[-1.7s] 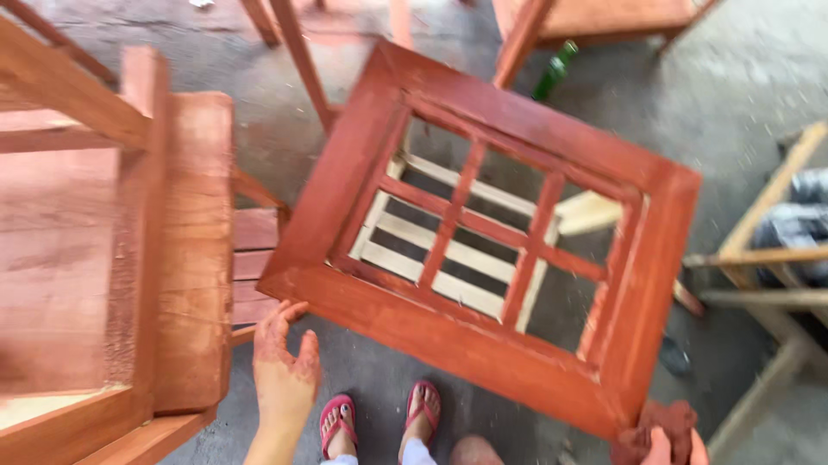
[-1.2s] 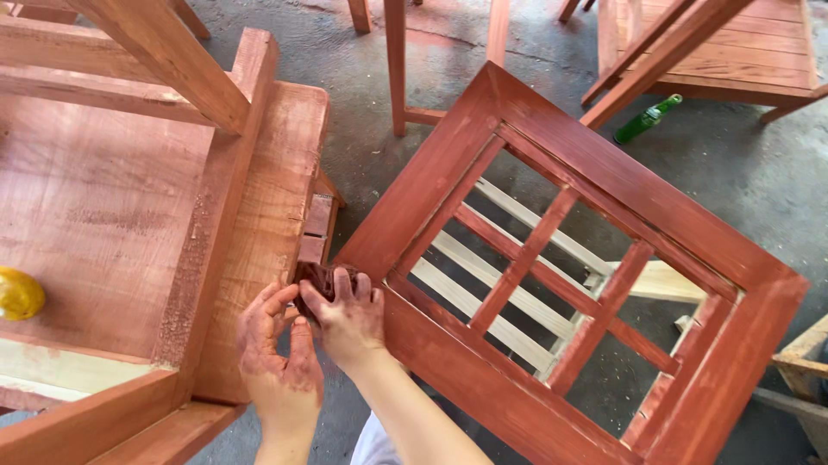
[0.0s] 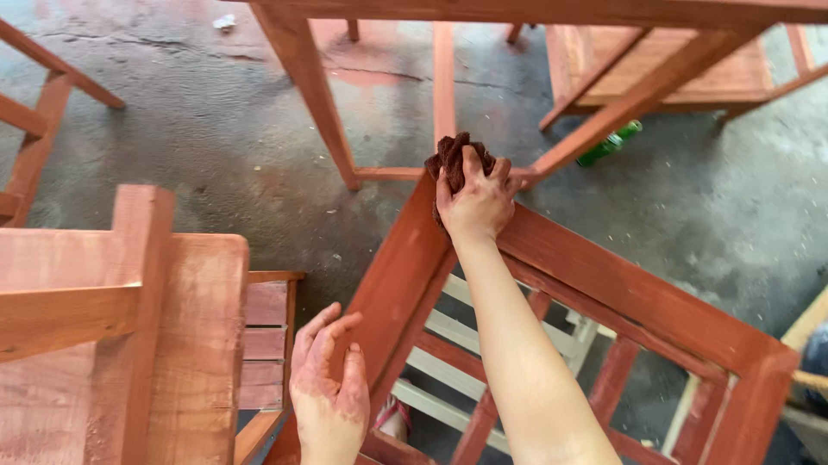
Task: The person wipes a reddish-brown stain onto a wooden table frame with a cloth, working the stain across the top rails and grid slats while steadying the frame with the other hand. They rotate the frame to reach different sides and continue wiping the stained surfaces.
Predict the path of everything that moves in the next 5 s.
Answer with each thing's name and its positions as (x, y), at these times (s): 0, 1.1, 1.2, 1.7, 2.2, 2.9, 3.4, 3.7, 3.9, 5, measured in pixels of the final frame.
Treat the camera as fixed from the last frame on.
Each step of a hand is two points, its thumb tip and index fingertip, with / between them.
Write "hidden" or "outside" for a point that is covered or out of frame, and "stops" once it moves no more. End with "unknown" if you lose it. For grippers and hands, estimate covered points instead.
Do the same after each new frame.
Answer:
reddish-brown staining cloth: (458, 164) outside outside outside outside outside outside (281, 419) (278, 419) outside
wooden table frame with stained grid top: (543, 381) (543, 381) (543, 381) (543, 381) (527, 381) (538, 423) (549, 446) stops
left hand: (351, 348)/(354, 319) (518, 458)/(526, 430) outside/(534, 446) outside outside outside outside outside outside outside
right hand: (441, 163)/(466, 135) outside outside outside outside outside outside (269, 444)/(291, 405) (262, 447)/(272, 408) outside

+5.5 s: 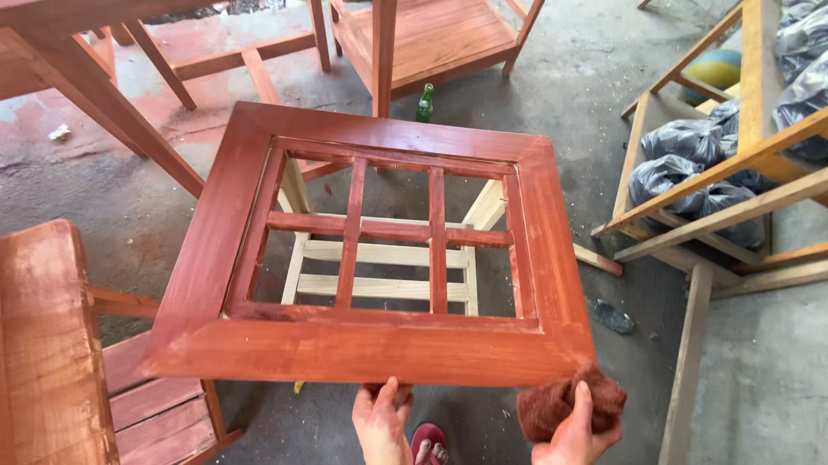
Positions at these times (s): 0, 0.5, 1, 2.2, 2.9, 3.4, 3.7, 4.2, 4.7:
reddish-brown staining cloth: (567, 406) (578, 288) (577, 213) (455, 295) (465, 220) (465, 194) (445, 246) (425, 297) (415, 310)
wooden table frame with stained grid top: (386, 239) (387, 189) (384, 178) (377, 201) (385, 225) (394, 195) (381, 218) (383, 221) (387, 229)
left hand: (391, 377)/(387, 367) (399, 260)/(394, 267) (398, 176)/(390, 187) (420, 170)/(410, 178) (426, 185)/(413, 190) (412, 284)/(402, 283) (416, 305)/(394, 302) (401, 316)/(390, 316) (400, 321)/(389, 321)
right hand: (589, 383)/(613, 398) (583, 265)/(629, 282) (581, 189)/(629, 200) (449, 296)/(480, 290) (442, 209)/(488, 184) (446, 174)/(476, 148) unknown

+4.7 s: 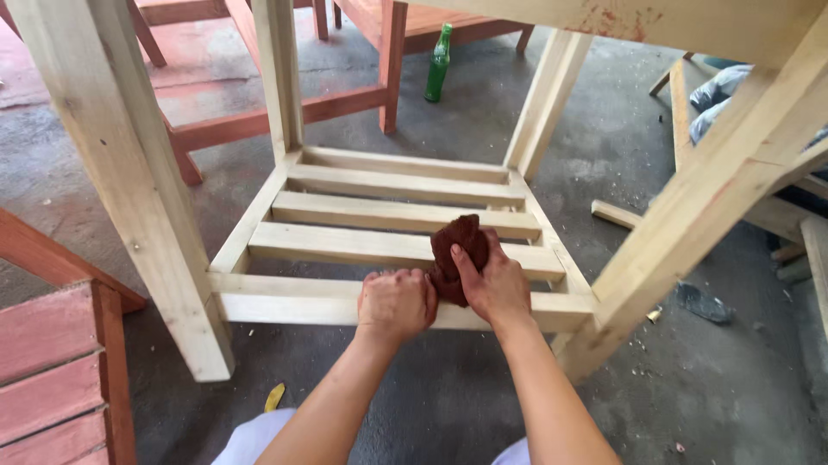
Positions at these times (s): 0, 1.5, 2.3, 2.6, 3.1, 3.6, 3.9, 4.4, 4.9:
reddish-brown staining cloth: (458, 256) (579, 182) (759, 85) outside outside outside (518, 69) (566, 63) outside
wooden table frame with stained grid top: (408, 161) (428, 58) stops
left hand: (433, 278)/(416, 284) (475, 195)/(446, 215) (568, 72)/(567, 3) outside outside outside outside outside outside
right hand: (446, 236)/(477, 213) (622, 127)/(645, 103) outside outside outside outside outside outside outside

